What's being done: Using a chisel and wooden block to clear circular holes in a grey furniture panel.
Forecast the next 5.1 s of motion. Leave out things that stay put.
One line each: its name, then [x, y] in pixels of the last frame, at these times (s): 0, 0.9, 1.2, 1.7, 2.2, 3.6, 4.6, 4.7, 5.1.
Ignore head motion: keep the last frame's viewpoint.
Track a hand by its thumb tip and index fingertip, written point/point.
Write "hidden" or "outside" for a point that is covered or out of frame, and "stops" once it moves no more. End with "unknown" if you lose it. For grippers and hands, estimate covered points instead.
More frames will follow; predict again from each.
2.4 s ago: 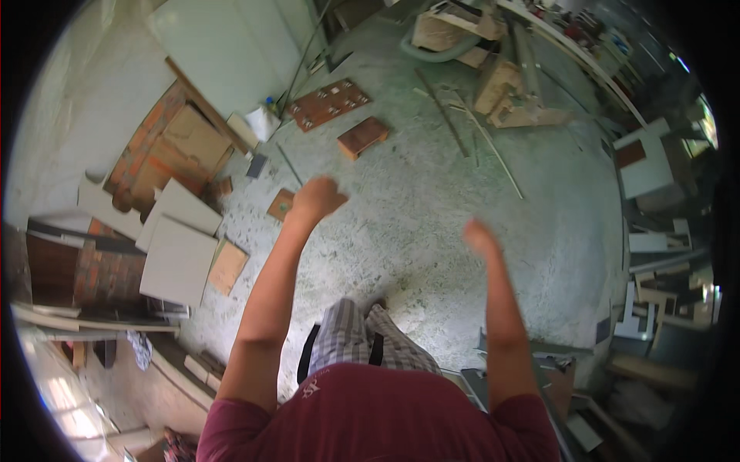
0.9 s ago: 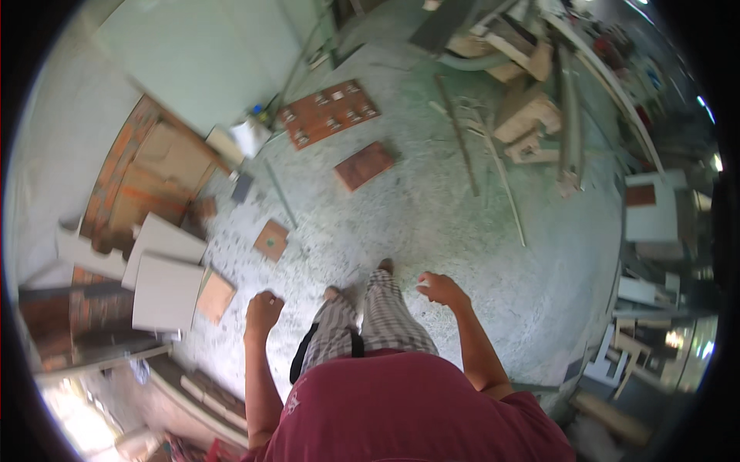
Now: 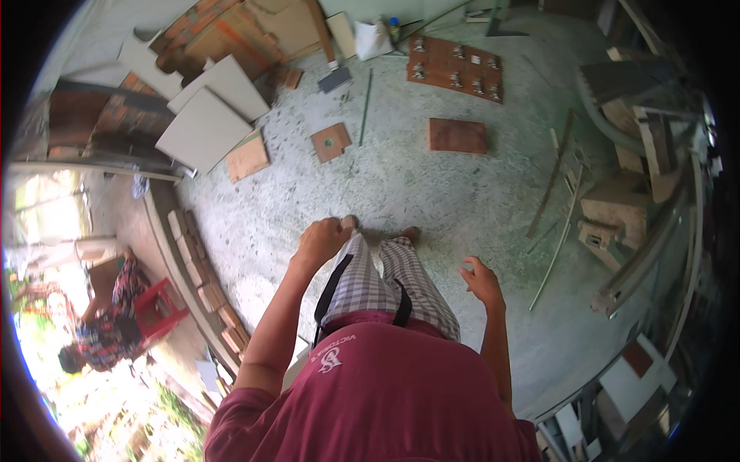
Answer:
small wooden stool: [458, 135] [458, 135] [458, 135] [458, 135] [458, 135] [458, 135] [438, 192] [438, 209] [444, 207]
left hand: [349, 229]/[337, 233] [334, 225]/[324, 232] [310, 209]/[302, 215] [290, 186]/[281, 195] [312, 186]/[304, 197] [412, 172]/[410, 178] [425, 181]/[427, 189] [421, 176]/[422, 184] [422, 187]/[425, 194]
right hand: [462, 270]/[467, 261] [485, 253]/[486, 251] [477, 253]/[480, 254] [451, 257]/[455, 257] [476, 222]/[478, 222] [459, 133]/[464, 134] [432, 183]/[439, 192] [427, 201]/[437, 208] [435, 199]/[441, 204]

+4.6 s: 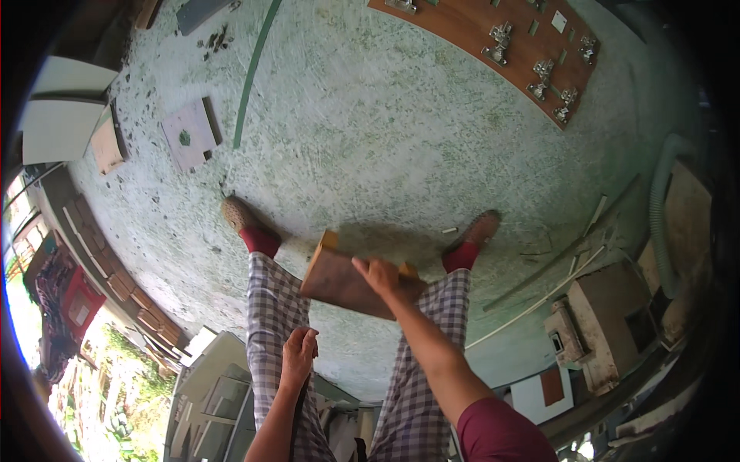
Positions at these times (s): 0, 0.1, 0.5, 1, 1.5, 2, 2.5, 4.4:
small wooden stool: [358, 281] [354, 294] [367, 291] stops
brown panel with metal hinges: [509, 37] [509, 37] [509, 37] [509, 37] [466, 11] [472, 18] [415, 30] [416, 117]
left hand: [314, 329]/[317, 336] [306, 318]/[308, 325] [311, 323]/[314, 332] [326, 328]/[331, 333] [319, 327]/[326, 332] [321, 326]/[328, 330] [316, 327]/[324, 329] [288, 150]/[306, 155]
right hand: [353, 261]/[366, 263] [340, 278]/[357, 281] [355, 275]/[365, 278] [485, 45]/[471, 52] [494, 52]/[477, 49] [474, 44]/[470, 44] [436, 93]/[437, 91] [552, 135]/[539, 134]

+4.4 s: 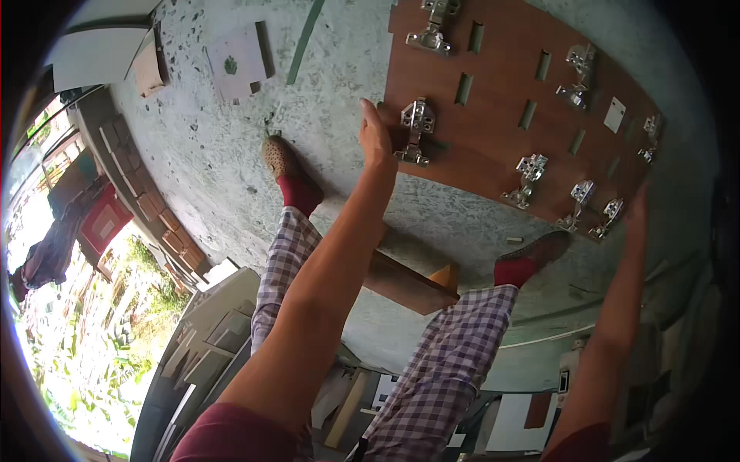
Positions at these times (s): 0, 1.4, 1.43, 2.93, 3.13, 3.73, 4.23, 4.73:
brown panel with metal hinges: [520, 106] [444, 69] stops
left hand: [353, 100]/[372, 110] [311, 240]/[291, 225] [313, 257]/[293, 240] [194, 334]/[208, 321] [184, 366]/[198, 352] [195, 367]/[210, 354] [224, 374]/[235, 363] [213, 391]/[226, 382]
right hand: [639, 177]/[626, 169] [483, 307]/[505, 294] [462, 334]/[483, 320] [524, 450]/[526, 441] outside/[527, 454] outside outside [579, 452]/[585, 435]

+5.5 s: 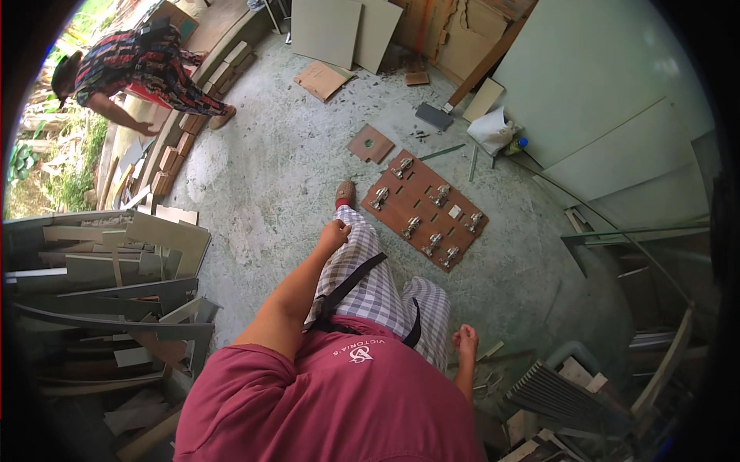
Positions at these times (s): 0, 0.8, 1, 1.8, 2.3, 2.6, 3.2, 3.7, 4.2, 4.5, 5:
left hand: [351, 227]/[346, 232] [355, 218]/[348, 221] [353, 212]/[347, 216] [389, 197]/[383, 197] [407, 167]/[400, 166] [387, 173]/[378, 173] [356, 240]/[348, 243] [323, 237]/[318, 240] [242, 245]/[246, 248] [253, 283]/[255, 285] [257, 259]/[260, 266]
right hand: [463, 326]/[461, 325] [440, 335]/[439, 334] [435, 336]/[434, 335] [440, 336]/[435, 332] [381, 337]/[380, 335] [384, 328]/[383, 326] [439, 338]/[433, 338] [460, 293]/[458, 293] [438, 210]/[439, 212] [417, 178]/[421, 181] [356, 135]/[365, 139]

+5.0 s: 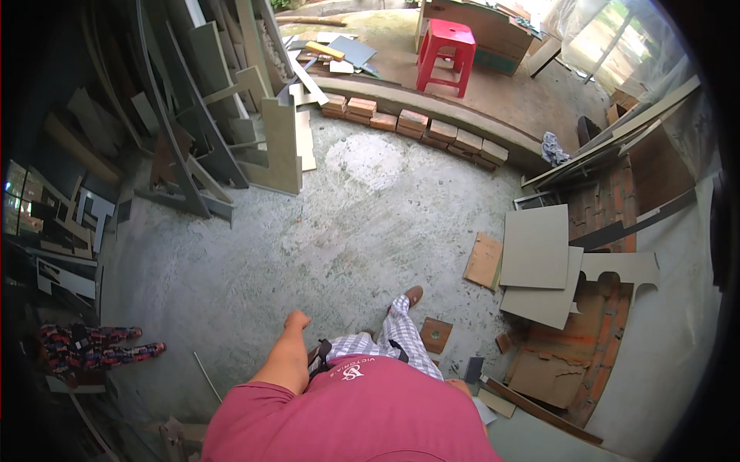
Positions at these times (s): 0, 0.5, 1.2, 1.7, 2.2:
left hand: [309, 321]/[302, 320] [445, 75]/[438, 72] [427, 33]/[422, 33] [442, 39]/[433, 38] [415, 55]/[406, 56]
right hand: [447, 380]/[445, 384] [499, 75]/[502, 78] [494, 45]/[495, 48] [503, 55]/[503, 58] [487, 71]/[487, 74]

